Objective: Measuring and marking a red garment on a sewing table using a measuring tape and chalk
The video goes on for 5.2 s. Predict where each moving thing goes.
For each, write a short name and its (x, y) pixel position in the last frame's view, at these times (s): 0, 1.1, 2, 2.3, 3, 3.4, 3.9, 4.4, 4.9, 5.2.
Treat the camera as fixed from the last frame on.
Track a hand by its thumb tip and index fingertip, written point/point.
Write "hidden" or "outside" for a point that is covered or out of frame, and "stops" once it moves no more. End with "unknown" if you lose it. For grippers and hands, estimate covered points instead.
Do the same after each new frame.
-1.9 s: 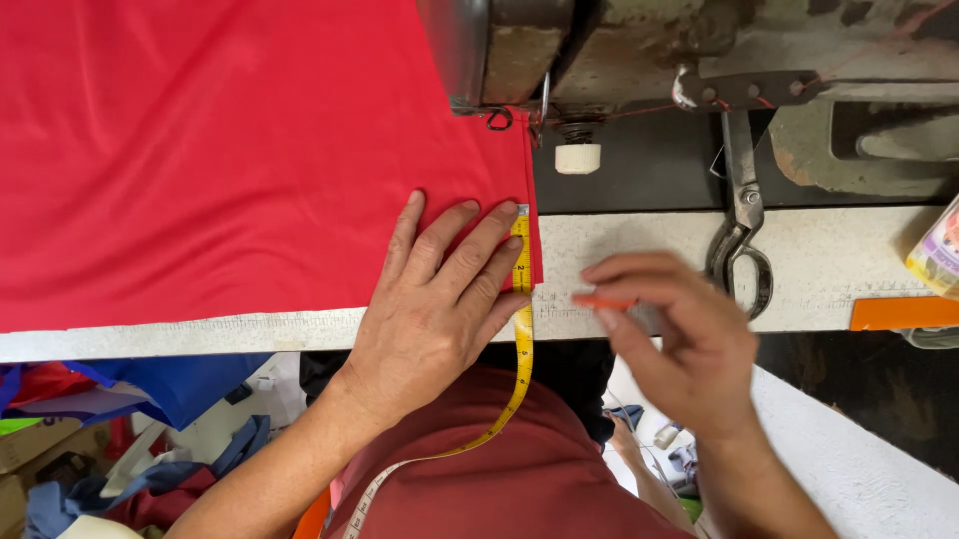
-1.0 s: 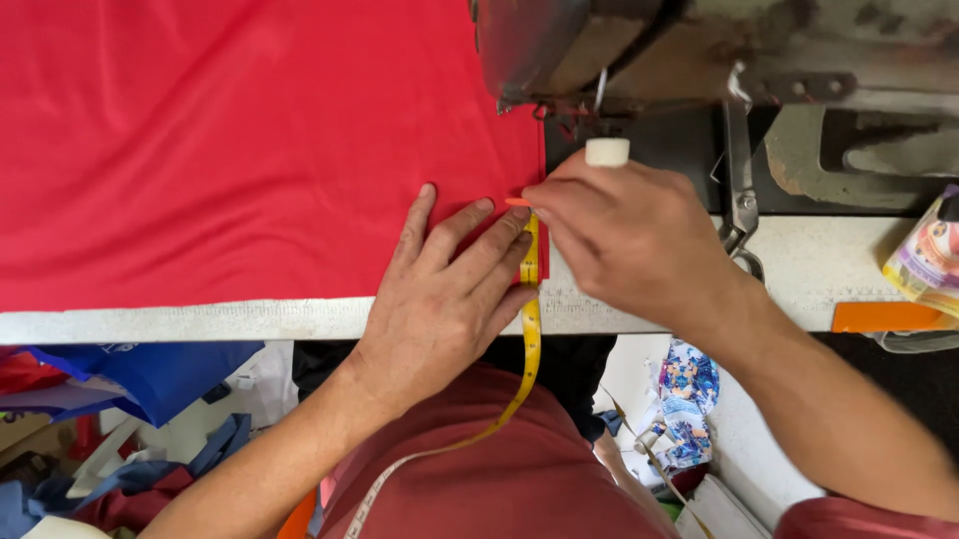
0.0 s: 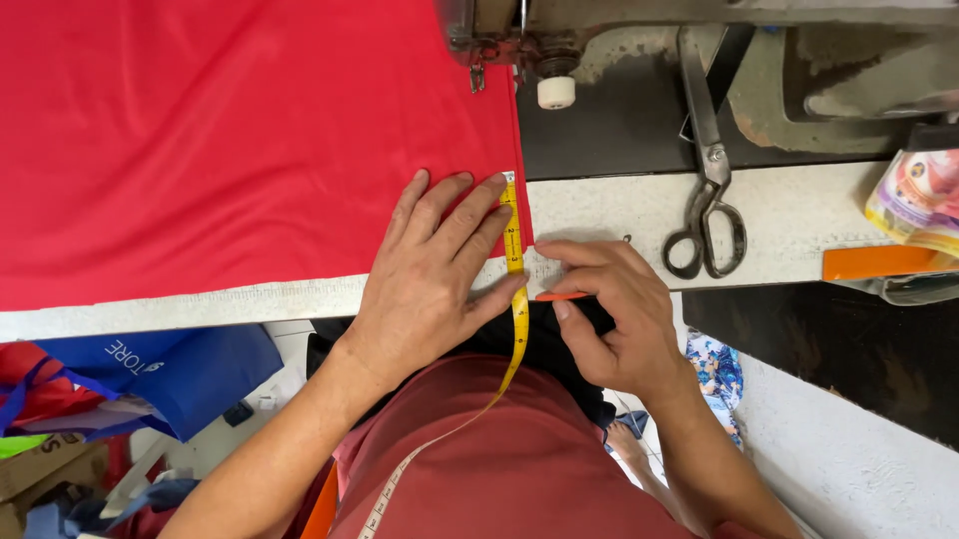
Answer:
red shirt: (255, 150) (255, 150) (206, 153) (201, 149) (133, 109) (63, 120) (58, 169) (124, 194) outside outside
orange tailor's chalk: (562, 296) hidden (593, 227) stops
yellow measuring tape: (518, 329) (401, 384) stops
left hand: (528, 270)/(506, 213) (490, 260)/(482, 193) (437, 268)/(433, 264) (437, 250)/(432, 252) (280, 262)/(210, 170) outside (32, 145)/(52, 148) outside outside unknown
right hand: (560, 296)/(554, 293) (552, 260)/(548, 222) (494, 298)/(484, 277) (476, 295)/(471, 270) (387, 260)/(376, 213) (342, 259)/(334, 216) (348, 270)/(340, 226) (236, 124)/(245, 64) unknown

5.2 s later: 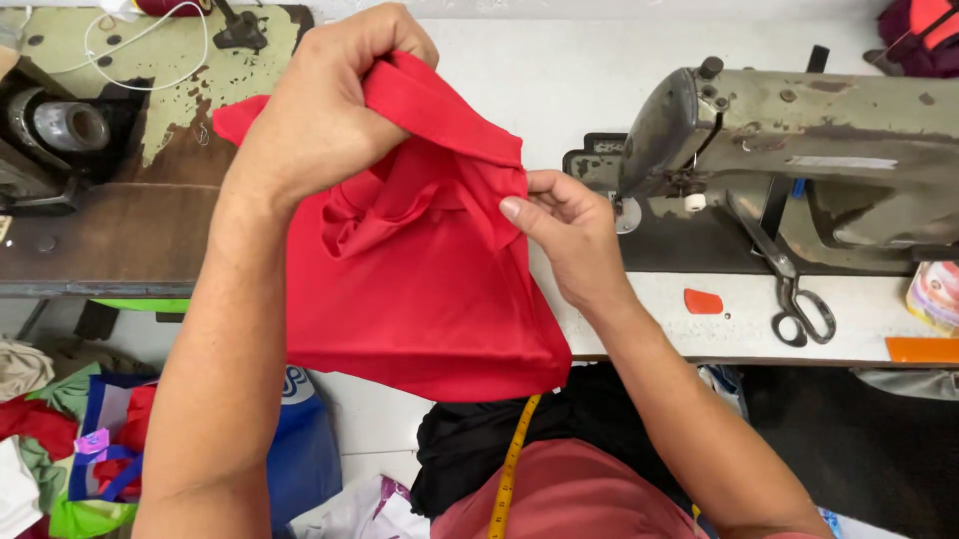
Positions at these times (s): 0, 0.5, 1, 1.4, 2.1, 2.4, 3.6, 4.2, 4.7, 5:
red shirt: (412, 255) (429, 275) (452, 275) (471, 320) (457, 276) (454, 277) (455, 279) (584, 285) (519, 310) (585, 290)
folded banknotes: (935, 295) (935, 295) (935, 295) (935, 295) (935, 295) (935, 295) (935, 295) (935, 295) (935, 295) outside
left hand: (395, 101)/(411, 96) (515, 181)/(520, 177) (469, 119)/(464, 128) (620, 228)/(594, 224) (608, 272)/(611, 231) (618, 283)/(614, 234) (628, 248)/(616, 201) (615, 239)/(608, 195) (537, 262)/(536, 211) (585, 300)/(592, 256)
right hand: (507, 206)/(508, 188) (512, 218)/(525, 189) (527, 287)/(523, 282) (656, 441)/(633, 449) (612, 215)/(628, 210) (622, 228)/(615, 225) (654, 238)/(653, 218) (688, 378)/(682, 372) (645, 429)/(646, 412) (944, 354)/(956, 296)

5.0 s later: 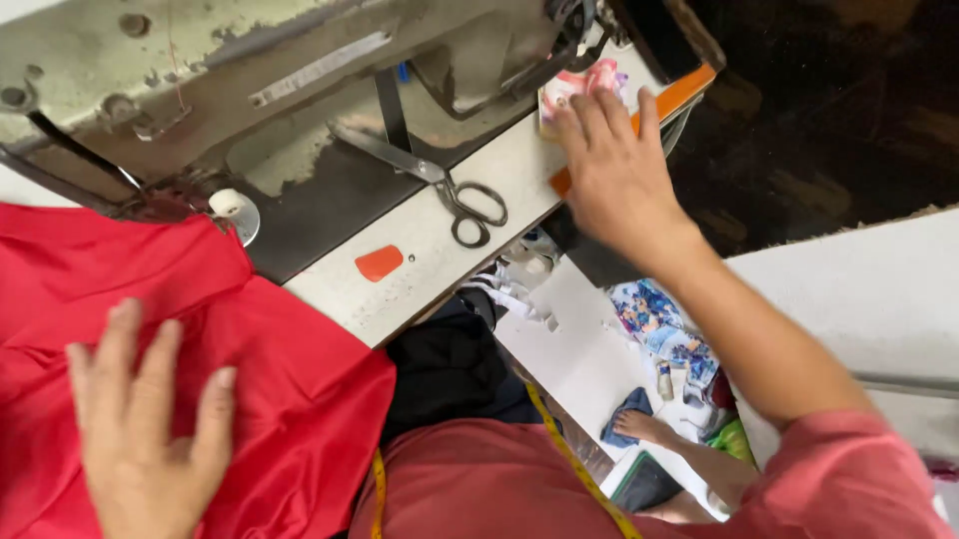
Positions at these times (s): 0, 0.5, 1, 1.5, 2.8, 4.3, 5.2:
red shirt: (202, 367) (247, 344) (111, 366) (12, 439) (1, 394) (23, 405) (46, 415)
orange tailor's chalk: (379, 264) (379, 264) (379, 264) (379, 264) (379, 264) (371, 244) (380, 241)
folded banknotes: (581, 93) (779, 75) (633, 166) (611, 155) stops
left hand: (218, 372)/(173, 326) (217, 350)/(185, 318) (194, 354)/(198, 317) (85, 417)/(79, 381) (214, 323)/(230, 338) (266, 313)/(252, 314) (237, 238)/(230, 248)
right hand: (583, 168)/(562, 111) (756, 101)/(750, 88) (640, 152)/(621, 139) (609, 167)/(598, 165) (316, 425)/(327, 399) (346, 211)/(348, 212) (465, 223)/(449, 171)

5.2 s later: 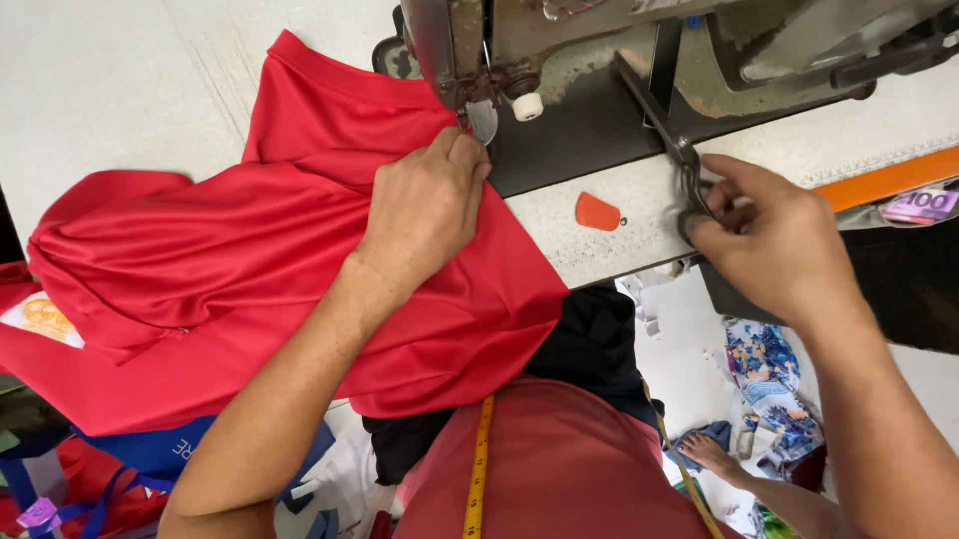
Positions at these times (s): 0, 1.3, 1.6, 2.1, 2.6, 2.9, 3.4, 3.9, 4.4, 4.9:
red shirt: (292, 262) (284, 256) (291, 241) (277, 234) (284, 235) (289, 237) (282, 237) (291, 215) (295, 220) (281, 225)
metal tailor's scissors: (685, 156) (691, 131) stops
left hand: (479, 160)/(468, 166) (469, 247)/(468, 254) (424, 238)/(431, 251) (419, 231)/(426, 245) (443, 241)/(443, 252) (456, 241)/(457, 252) (474, 240)/(465, 255) (457, 226)/(448, 240) (474, 229)/(464, 239) (474, 241)/(454, 236)
right hand: (700, 223)/(705, 160) (696, 199)/(700, 135) (532, 198)/(512, 201) (475, 213)/(462, 208) (486, 219)/(469, 195) (493, 220)/(469, 194) (506, 237)/(487, 189) (506, 243)/(488, 186) (517, 260)/(488, 197) (480, 254)/(480, 194)

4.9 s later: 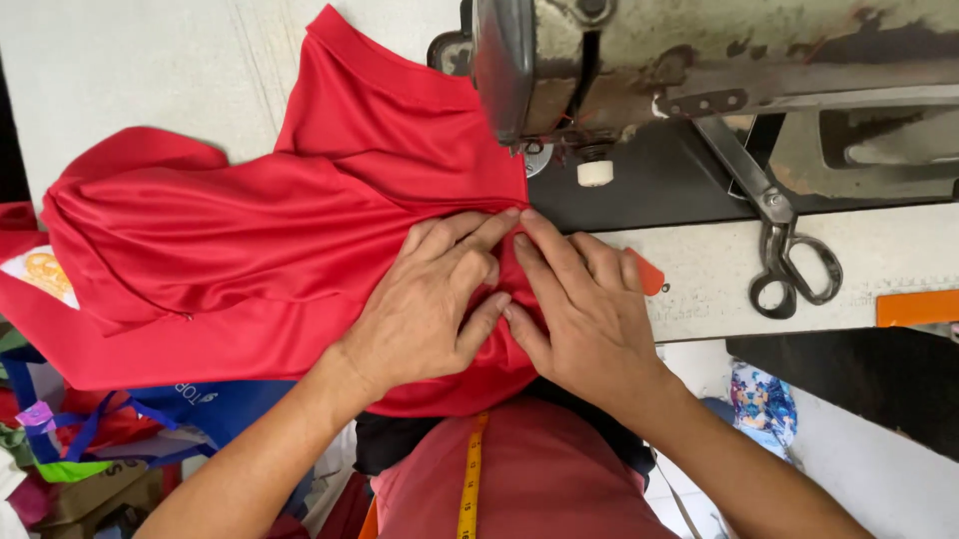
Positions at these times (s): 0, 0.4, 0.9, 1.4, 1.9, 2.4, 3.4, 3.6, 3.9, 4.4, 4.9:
red shirt: (300, 240) (294, 232) (291, 203) (292, 199) (293, 212) (319, 227) (283, 224) (283, 258) (290, 258) (295, 264) (262, 289)
left hand: (503, 295)/(483, 285) (497, 289)/(473, 277) (485, 259)/(462, 233) (481, 232)/(449, 209) (478, 224)/(446, 201) (238, 259)/(158, 211) (210, 243)/(190, 262) (184, 263)/(175, 284) (107, 304)/(108, 330) (208, 313)/(196, 332) (488, 307)/(482, 261)
right hand: (506, 305)/(520, 239) (498, 300)/(519, 238) (484, 279)/(517, 208) (485, 272)/(517, 194) unknown

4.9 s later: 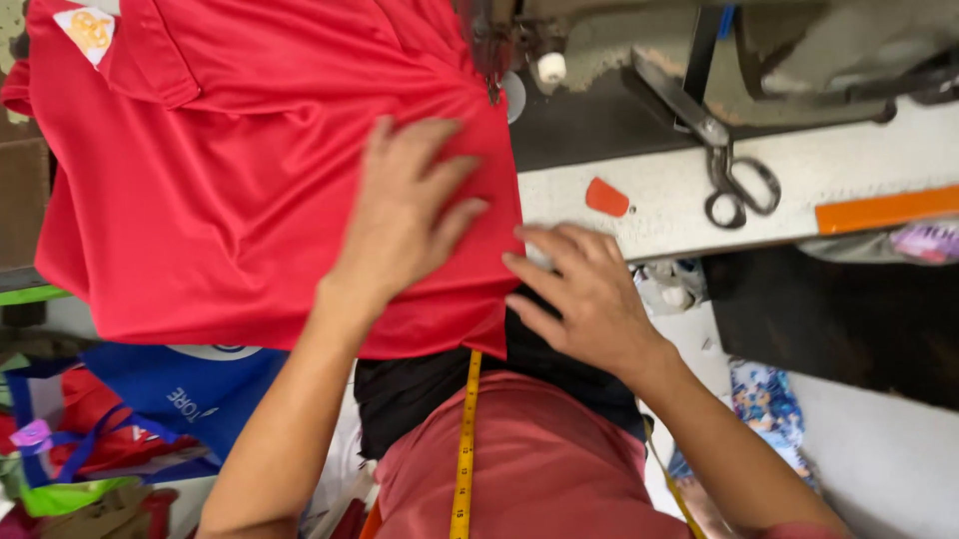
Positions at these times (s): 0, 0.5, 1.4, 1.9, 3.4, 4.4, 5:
red shirt: (285, 180) (298, 149) (303, 162) (323, 281) (284, 199) (294, 171) (315, 200)
left hand: (476, 203)/(468, 163) (508, 202)/(496, 128) (283, 144)/(220, 102) (324, 207)/(306, 174) (510, 261)/(484, 159) (507, 186)/(468, 83) (251, 210)/(225, 214)
right hand: (510, 293)/(512, 257) (505, 274)/(506, 229) (540, 302)/(546, 289) (453, 377)/(450, 381) (501, 337)/(502, 354) (499, 309)/(494, 306) (501, 349)/(495, 351)

